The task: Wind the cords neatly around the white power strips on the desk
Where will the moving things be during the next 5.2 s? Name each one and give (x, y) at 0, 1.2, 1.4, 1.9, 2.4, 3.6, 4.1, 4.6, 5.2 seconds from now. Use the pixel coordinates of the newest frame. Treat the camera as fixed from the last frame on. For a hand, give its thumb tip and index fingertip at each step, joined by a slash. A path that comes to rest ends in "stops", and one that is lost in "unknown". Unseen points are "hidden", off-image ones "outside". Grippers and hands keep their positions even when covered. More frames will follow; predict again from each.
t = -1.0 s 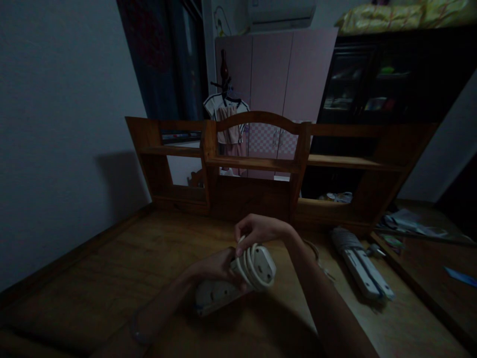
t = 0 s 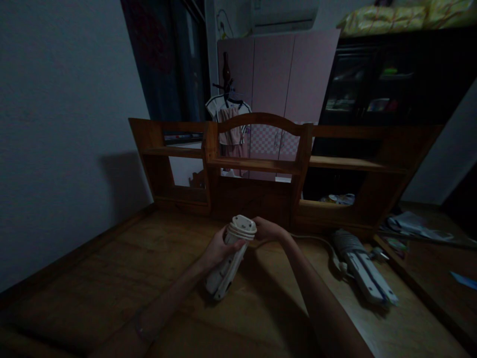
white power strip with cord: (231, 257) (231, 239) (232, 243) (227, 240) (232, 232) (224, 230) (238, 233) (256, 260) (258, 271)
left hand: (246, 240)/(242, 230) (238, 230)/(230, 220) (238, 231)/(234, 230) (235, 230)/(233, 224) (239, 236)/(235, 217) (234, 231)/(222, 220) (243, 245)/(231, 223) (248, 270)/(258, 254) (251, 276)/(259, 262)
right hand: (249, 236)/(248, 238) (230, 217)/(242, 222) (231, 218)/(243, 224) (231, 216)/(242, 223) (240, 206)/(249, 219) (266, 219)/(267, 221) (261, 229)/(260, 236) (262, 243)/(263, 242) (257, 242)/(255, 241)

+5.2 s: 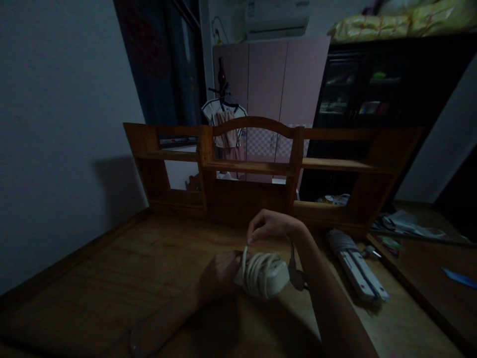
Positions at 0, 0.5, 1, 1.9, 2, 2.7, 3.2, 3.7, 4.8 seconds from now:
white power strip with cord: (252, 272) (229, 241) (227, 241) (225, 237) (226, 238) (227, 236) (224, 238) (227, 238) (245, 257)
left hand: (245, 278)/(253, 263) (239, 238)/(232, 232) (238, 240)/(231, 230) (235, 236)/(221, 222) (235, 235)/(222, 222) (237, 238)/(220, 223) (233, 234)/(222, 224) (237, 236)/(225, 223) (244, 263)/(247, 254)
right hand: (251, 243)/(249, 243) (245, 226)/(247, 230) (238, 230)/(254, 237) (231, 222)/(248, 229) (230, 221)/(248, 229) (225, 226)/(245, 231) (243, 227)/(246, 231) (271, 229)/(268, 230) (249, 273)/(244, 271)

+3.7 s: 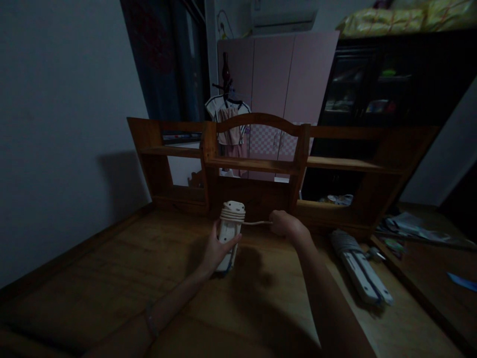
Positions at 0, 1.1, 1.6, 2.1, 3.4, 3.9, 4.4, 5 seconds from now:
white power strip with cord: (230, 236) (247, 255) (255, 264) (246, 267) (246, 252) (250, 270) (257, 273) (261, 256)
left hand: (239, 234)/(227, 221) (246, 261)/(250, 252) (251, 273)/(257, 253) (252, 275)/(256, 255) (238, 250)/(246, 242) (247, 264)/(258, 259) (248, 260)/(262, 251) (254, 282)/(265, 249)
right hand: (274, 228)/(271, 229) (252, 272)/(247, 269) (250, 250)/(258, 242) (235, 254)/(245, 244) (250, 236)/(252, 239) (261, 257)/(260, 258) (267, 261)/(261, 263) (274, 259)/(270, 253)

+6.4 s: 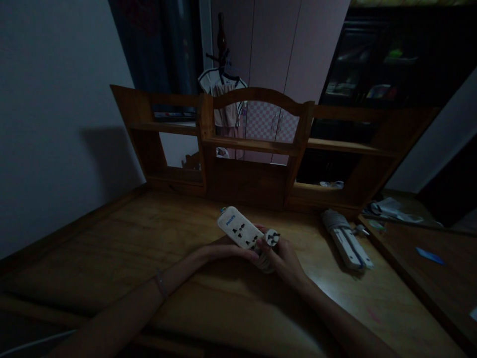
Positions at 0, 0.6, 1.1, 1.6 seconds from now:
white power strip with cord: (247, 238) (246, 237) (246, 234) (253, 246)
left hand: (255, 258)/(264, 228) (255, 259)/(263, 228) (256, 252)/(262, 224) (256, 259)/(263, 243)
right hand: (261, 241)/(255, 228) (261, 243)/(257, 232) (262, 238)/(257, 226) (259, 243)/(258, 252)

